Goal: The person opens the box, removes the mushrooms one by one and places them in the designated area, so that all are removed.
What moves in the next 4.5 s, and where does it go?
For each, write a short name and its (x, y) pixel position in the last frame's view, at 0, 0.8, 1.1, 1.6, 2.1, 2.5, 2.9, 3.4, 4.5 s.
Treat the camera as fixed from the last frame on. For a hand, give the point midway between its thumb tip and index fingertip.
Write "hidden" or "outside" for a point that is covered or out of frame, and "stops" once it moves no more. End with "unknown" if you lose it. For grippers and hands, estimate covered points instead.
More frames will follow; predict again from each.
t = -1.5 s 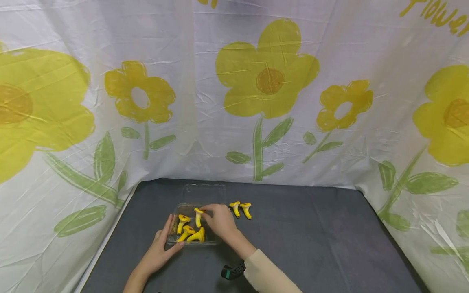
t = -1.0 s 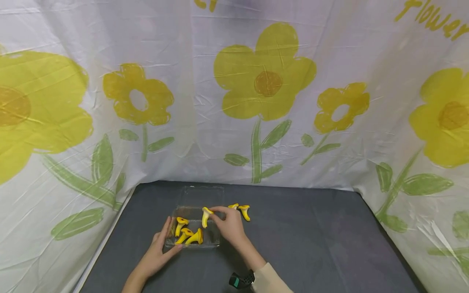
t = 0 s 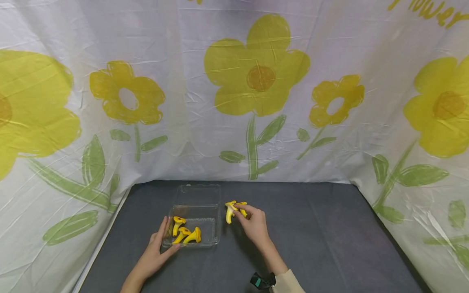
yellow chanterelle mushroom with pale underside: (229, 213) (253, 206) stops
right hand: (229, 209) (250, 204) (252, 203) (251, 204) (251, 204) (251, 204) (251, 203) (250, 203) (194, 228)

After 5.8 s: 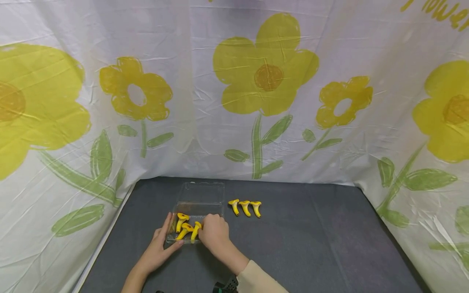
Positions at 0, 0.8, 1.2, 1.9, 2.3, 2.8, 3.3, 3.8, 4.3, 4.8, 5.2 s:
yellow chanterelle mushroom: (196, 230) (199, 225) (201, 227) (209, 225) (223, 218) (236, 222) (239, 222) (235, 223) stops
right hand: (199, 230) (198, 219) (200, 222) (208, 220) (223, 214) (235, 217) (238, 217) (233, 218) stops

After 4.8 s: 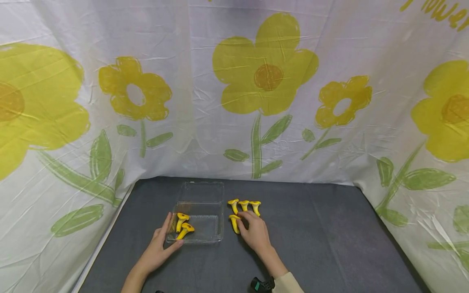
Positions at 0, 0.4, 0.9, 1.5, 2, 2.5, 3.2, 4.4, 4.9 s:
right hand: (233, 216) (232, 217) (229, 218) (227, 218) (234, 215) (234, 216) (234, 212) (204, 213) (195, 215)

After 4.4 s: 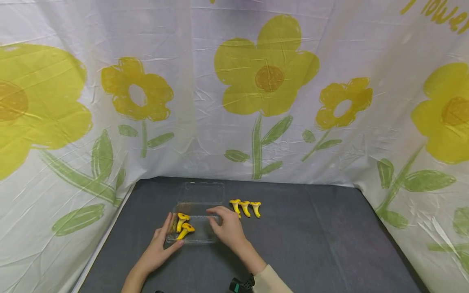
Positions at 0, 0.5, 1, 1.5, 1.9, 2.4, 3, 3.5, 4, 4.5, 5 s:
yellow chanterelle mushroom: (185, 230) (185, 230) (185, 230) (185, 230) (184, 231) (185, 231) (187, 230) (193, 225) (201, 222) (209, 219) (222, 217)
right hand: (204, 214) (195, 215) (190, 217) (185, 226) (185, 229) (183, 227) (185, 225) (192, 221) (201, 219) (210, 218) (221, 216)

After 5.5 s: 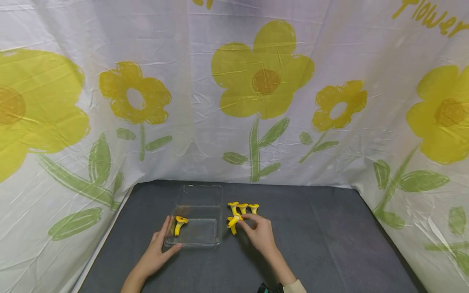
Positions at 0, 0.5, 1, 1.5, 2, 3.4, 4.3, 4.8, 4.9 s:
yellow chanterelle mushroom: (234, 221) (245, 221) (247, 222) (243, 224) stops
right hand: (234, 219) (244, 219) (245, 219) (242, 221) (244, 223) (244, 222) (244, 222) (239, 217) (236, 217)

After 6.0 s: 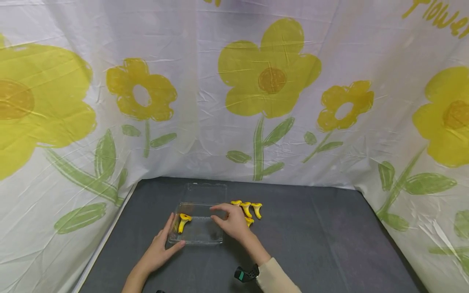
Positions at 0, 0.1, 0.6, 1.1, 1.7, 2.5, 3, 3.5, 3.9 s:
yellow chanterelle mushroom: (183, 221) (183, 221) (183, 221) (183, 221) (183, 222) (184, 223) (185, 221) (190, 218) (202, 220)
right hand: (206, 212) (203, 213) (192, 213) (185, 218) (182, 219) (183, 218) (183, 215) (190, 214) (201, 216)

